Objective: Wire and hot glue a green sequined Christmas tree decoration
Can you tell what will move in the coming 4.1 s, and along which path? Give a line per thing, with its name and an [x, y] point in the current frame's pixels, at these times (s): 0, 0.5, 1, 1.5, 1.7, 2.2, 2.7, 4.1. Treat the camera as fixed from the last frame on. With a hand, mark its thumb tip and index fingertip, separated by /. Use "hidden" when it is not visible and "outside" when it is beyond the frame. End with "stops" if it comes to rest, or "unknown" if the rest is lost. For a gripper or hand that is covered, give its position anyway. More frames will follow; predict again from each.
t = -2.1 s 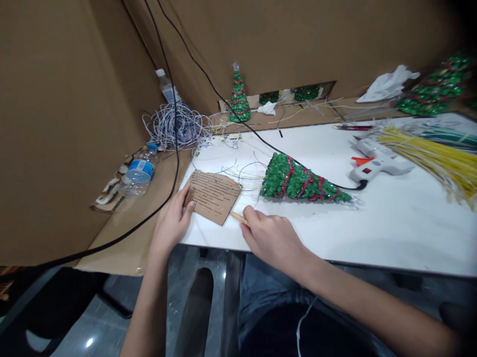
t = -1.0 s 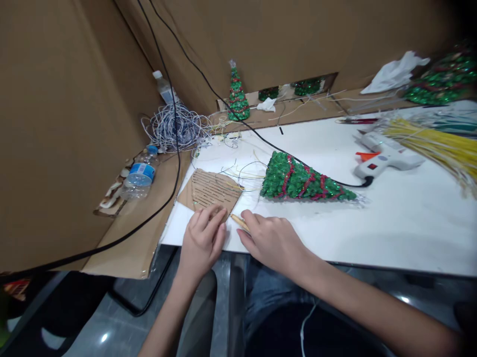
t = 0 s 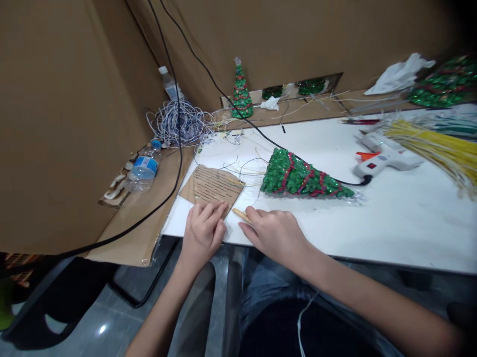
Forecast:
wooden-handled needle tool: [241, 215] [242, 215] [246, 216] [250, 217] [253, 218] [269, 222] [309, 210] [386, 162]
left hand: [221, 220]/[229, 205] [221, 220]/[230, 205] [224, 221]/[233, 207] [223, 221]/[233, 207] [223, 221]/[233, 207] [226, 222]/[233, 207] [230, 208]/[234, 192] [321, 173]/[333, 164]
right hand: [246, 220]/[253, 221] [248, 220]/[254, 221] [253, 221]/[261, 224] [258, 224]/[264, 227] [264, 226]/[269, 230] [283, 229]/[287, 236] [331, 214]/[320, 237] [402, 172]/[410, 159]

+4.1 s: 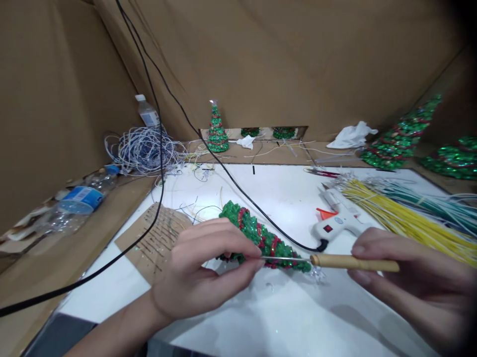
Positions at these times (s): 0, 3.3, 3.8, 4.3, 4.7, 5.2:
wooden-handled needle tool: [328, 261] [289, 275] [290, 276] [291, 273] [284, 261] [283, 226]
left hand: [257, 262]/[266, 260] [247, 248]/[246, 244] [247, 237]/[240, 249] [246, 236]/[243, 243] [241, 232]/[233, 234] [230, 236]/[240, 240]

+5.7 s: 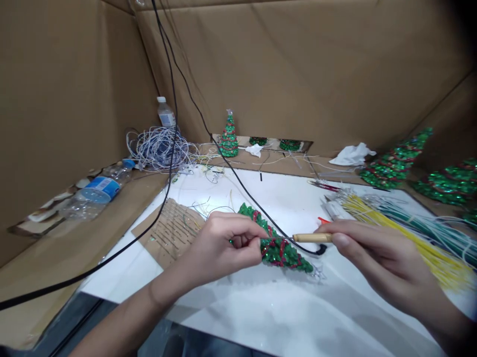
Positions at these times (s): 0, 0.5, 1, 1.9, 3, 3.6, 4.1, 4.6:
left hand: [257, 241]/[267, 244] [257, 242]/[272, 242] [263, 236]/[265, 242] [261, 232]/[265, 229] [259, 231]/[262, 236] [257, 233]/[265, 237] [256, 232]/[264, 232] [262, 227]/[264, 225]
right hand: [335, 237]/[316, 236] [329, 237]/[314, 238] [334, 237]/[317, 236] [326, 231]/[335, 260] [326, 230]/[350, 265] [327, 224]/[325, 256] [332, 229]/[326, 259] [332, 232]/[323, 257]

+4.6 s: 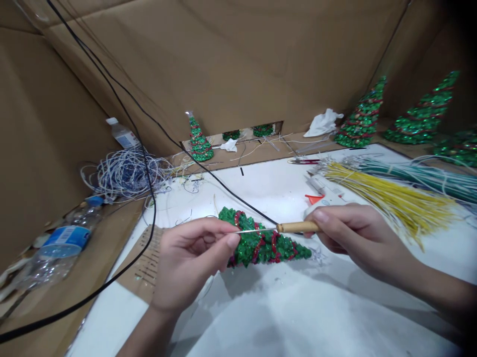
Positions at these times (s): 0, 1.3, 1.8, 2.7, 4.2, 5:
wooden-handled needle tool: [287, 228] [281, 240] [279, 241] stops
left hand: [237, 235]/[237, 233] [229, 230]/[227, 241] [227, 231]/[219, 244] [225, 227]/[228, 231] [227, 230]/[229, 238] [226, 230]/[227, 238]
right hand: [313, 215]/[312, 244] [306, 250]/[307, 250] [304, 248]/[300, 248] [304, 246]/[295, 241] [295, 231]/[330, 261] [297, 237]/[322, 265]

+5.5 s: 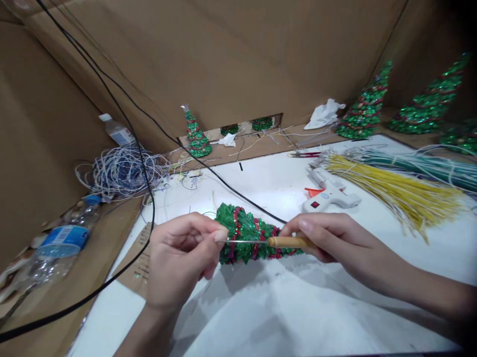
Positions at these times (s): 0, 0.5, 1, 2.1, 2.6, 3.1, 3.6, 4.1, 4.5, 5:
wooden-handled needle tool: [277, 242] [281, 228] [289, 230] [295, 230] [295, 231] [296, 230] [296, 231] stops
left hand: [222, 228]/[221, 236] [238, 242]/[238, 222] [240, 244]/[248, 253] [243, 245]/[253, 251] [247, 246]/[252, 253] [245, 248]/[256, 250] [246, 248]/[258, 252] [246, 247]/[258, 254] [253, 251]/[262, 257] [252, 250]/[261, 258]
right hand: [296, 227]/[297, 253] [296, 233]/[294, 236] [304, 233]/[288, 226] [304, 224]/[299, 236] [305, 225]/[301, 238] [304, 220]/[301, 237] [304, 222]/[313, 246] [302, 224]/[322, 250] [300, 220]/[326, 249] [299, 216]/[331, 248]

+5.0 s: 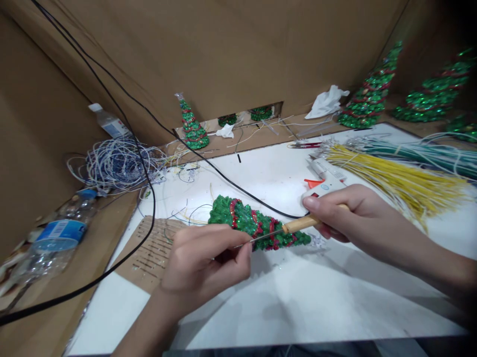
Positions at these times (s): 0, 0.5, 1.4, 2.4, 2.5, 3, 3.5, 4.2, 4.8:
left hand: [248, 243]/[258, 251] [246, 241]/[252, 249] [246, 245]/[247, 246] [231, 244]/[241, 246] [238, 246]/[248, 241] [249, 246]/[246, 252] [250, 245]/[239, 266] [247, 244]/[237, 266] [244, 236]/[256, 237]
right hand: [297, 207]/[330, 240] [296, 230]/[308, 235] [299, 223]/[311, 240] [301, 209]/[318, 237] [303, 206]/[321, 236] [302, 222]/[318, 243] [300, 225]/[322, 244] [300, 230]/[315, 245] [302, 222]/[312, 237]

